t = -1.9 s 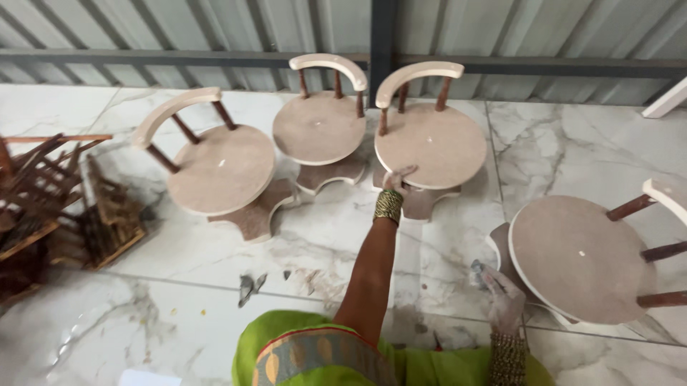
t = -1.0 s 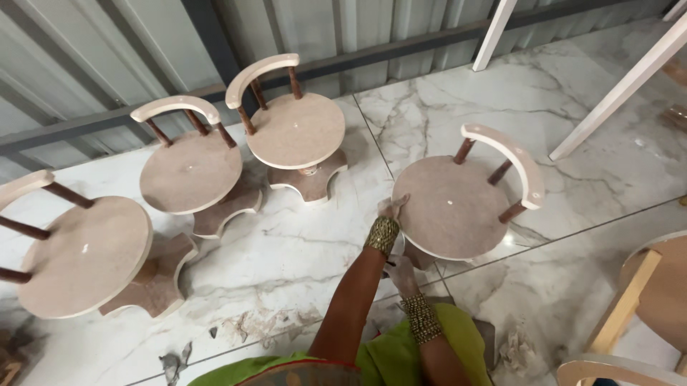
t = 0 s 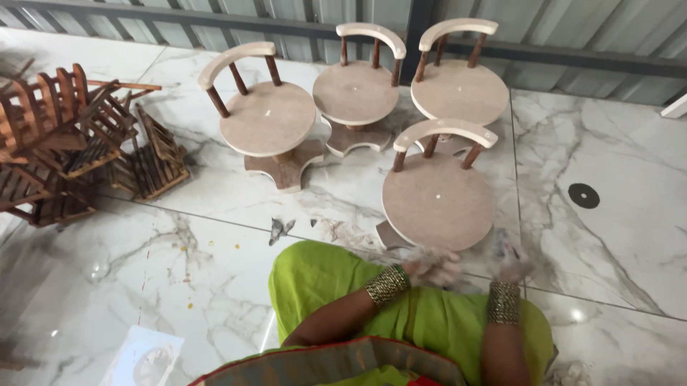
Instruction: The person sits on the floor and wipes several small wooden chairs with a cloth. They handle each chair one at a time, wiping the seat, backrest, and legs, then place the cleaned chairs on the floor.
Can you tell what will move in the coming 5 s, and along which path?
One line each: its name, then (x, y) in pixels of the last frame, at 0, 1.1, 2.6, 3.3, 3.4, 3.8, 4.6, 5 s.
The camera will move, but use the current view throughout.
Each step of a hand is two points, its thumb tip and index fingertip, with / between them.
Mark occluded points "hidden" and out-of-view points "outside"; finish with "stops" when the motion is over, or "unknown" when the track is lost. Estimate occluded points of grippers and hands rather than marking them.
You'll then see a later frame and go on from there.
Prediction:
small round wooden chair: (438, 198) (425, 184) (426, 190) (425, 189) (426, 189) (424, 190) (422, 188) (421, 194)
small grey cloth: (501, 242) (405, 141) (396, 154) (393, 136) (387, 138) (409, 155) (456, 109) (477, 181)
left hand: (453, 259)/(459, 253) (399, 197)/(369, 167) (401, 197)/(372, 169) (401, 198)/(372, 170) (400, 199)/(372, 170) (400, 197)/(372, 169) (393, 193)/(369, 170) (392, 200)/(368, 178)
right hand: (506, 234)/(508, 225) (395, 136)/(400, 132) (390, 149)/(393, 146) (403, 144)/(393, 133) (394, 151)/(383, 135) (413, 158)/(403, 146) (452, 107)/(441, 105) (478, 176)/(471, 168)

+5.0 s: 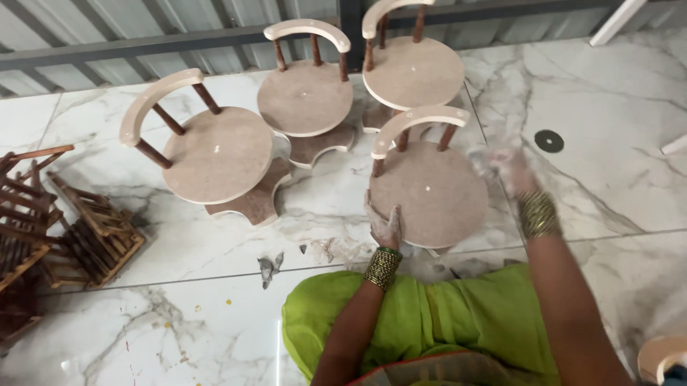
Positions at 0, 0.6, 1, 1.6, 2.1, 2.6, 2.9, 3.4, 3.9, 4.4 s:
small grey cloth: (482, 163) (464, 189) (464, 187) (462, 181) (423, 230) (488, 158) (501, 194) (487, 153) (495, 220) hidden
left hand: (398, 205)/(364, 189) (401, 208)/(366, 191) (401, 208)/(365, 191) (389, 202)/(365, 190) (387, 199)/(364, 185) (391, 202)/(365, 194) (390, 201)/(367, 194) (388, 177)/(372, 162) (394, 180)/(358, 167) (399, 182)/(373, 163)
right hand: (482, 157)/(472, 150) (476, 182)/(477, 179) (452, 205)/(454, 200) (460, 184)/(458, 175) (422, 231)/(411, 223) (483, 146)/(485, 138) (499, 182)/(505, 179) (471, 146)/(469, 143) (495, 211)/(493, 214) (492, 180)/(492, 177)

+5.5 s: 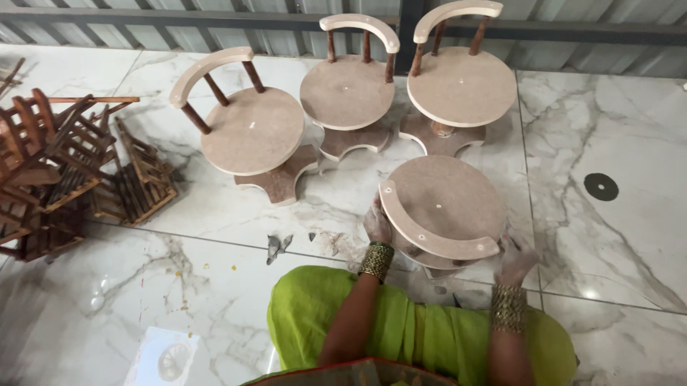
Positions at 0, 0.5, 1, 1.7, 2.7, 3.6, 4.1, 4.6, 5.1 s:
small round wooden chair: (439, 210) (442, 206) (444, 201) (417, 202) (393, 188) (400, 194) stops
small grey cloth: (507, 242) (503, 191) (510, 175) (449, 147) (409, 130) (466, 211) (465, 214) (447, 256) (465, 264)
left hand: (372, 194)/(381, 192) (375, 187)/(386, 188) (391, 185)/(398, 182) (349, 208)/(354, 196) (383, 217)/(372, 186) (387, 221)/(376, 221) (388, 222)/(378, 222) (388, 220)/(374, 215) (392, 225)/(378, 224)
right hand: (503, 229)/(506, 225) (494, 189)/(492, 181) (496, 171)/(508, 161) (445, 138)/(448, 139) (399, 119)/(402, 113) (463, 215)/(450, 213) (470, 213)/(460, 208) (463, 267)/(458, 249) (474, 274)/(463, 261)

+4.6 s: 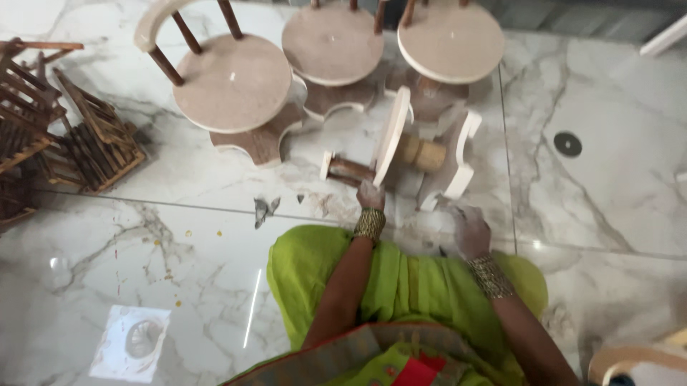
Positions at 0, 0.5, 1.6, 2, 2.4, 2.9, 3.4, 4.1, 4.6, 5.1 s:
small round wooden chair: (400, 147) (398, 148) (405, 151) (395, 150) (410, 150) (420, 146) (479, 146) (483, 164) (469, 160) (500, 170)
small grey cloth: (443, 205) (460, 211) (465, 177) (495, 189) (489, 188) (471, 207) (523, 216) hidden hidden hidden
left hand: (387, 172)/(373, 168) (389, 178)/(375, 178) (438, 106)/(439, 73) (501, 136)/(463, 115) (444, 108)/(432, 72) (429, 126)/(427, 108) (507, 164)/(525, 141) (466, 204)/(499, 206) (421, 189)/(440, 164) (395, 195)/(410, 168)
right hand: (459, 214)/(454, 197) (469, 220)/(458, 209) (468, 188)/(462, 173) (498, 193)/(500, 182) (490, 182)/(491, 175) (481, 185)/(474, 174) (541, 199)/(530, 188) (550, 200)/(535, 186) (540, 178)/(520, 162) (553, 203)/(542, 201)

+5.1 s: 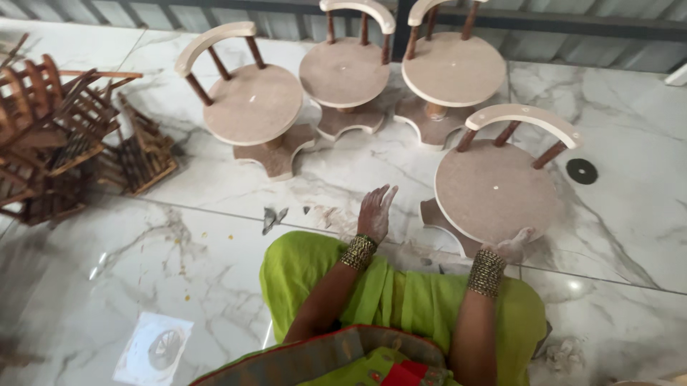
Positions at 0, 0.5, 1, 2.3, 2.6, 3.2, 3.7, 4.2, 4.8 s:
small round wooden chair: (496, 191) (527, 143) stops
small round wooden chair: (252, 103) (252, 103) (252, 103) (255, 106) (283, 131) (419, 179) (415, 183) (423, 186) (425, 184)
small grey cloth: hidden hidden hidden hidden hidden hidden (505, 237) (438, 204) (411, 196)
left hand: (382, 207)/(396, 182) (394, 213)/(405, 182) (395, 216)/(399, 184) (260, 112)/(259, 111) (295, 146)/(294, 144) (392, 202)/(406, 199) (372, 191)/(381, 185) (387, 200)/(395, 196) (391, 201)/(395, 195)
right hand: (540, 222)/(534, 222) (558, 163)/(557, 163) (537, 191)/(543, 182) (513, 202)/(511, 198) (516, 207)/(515, 201) (519, 223)/(522, 213) (510, 224)/(514, 215) (436, 201)/(430, 193) (413, 190)/(407, 187)

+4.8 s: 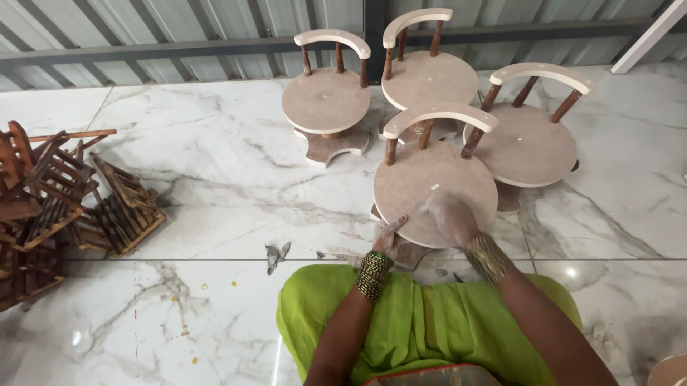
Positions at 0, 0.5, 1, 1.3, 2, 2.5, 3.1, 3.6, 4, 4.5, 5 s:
small grey cloth: (430, 203) (470, 120) (444, 149) (452, 125) (497, 124) (400, 145) (480, 140) (494, 119) (467, 130) (432, 87) (384, 156)
left hand: (408, 212)/(409, 206) (413, 210)/(420, 207) (417, 209)/(423, 205) (418, 212)/(426, 209) (417, 215)/(427, 212) (419, 217)/(428, 213) (421, 217)/(429, 215) (419, 215)/(428, 213) (419, 216)/(428, 214) (419, 222)/(428, 211) (419, 210)/(427, 208)
right hand: (432, 196)/(425, 195) (472, 109)/(477, 97) (431, 130)/(436, 133) (452, 107)/(458, 99) (497, 106)/(501, 106) (397, 140)/(391, 135) (483, 117)/(485, 123) (493, 109)/(501, 103) (467, 117)/(469, 117) (428, 79)/(425, 78) (393, 155)/(381, 156)

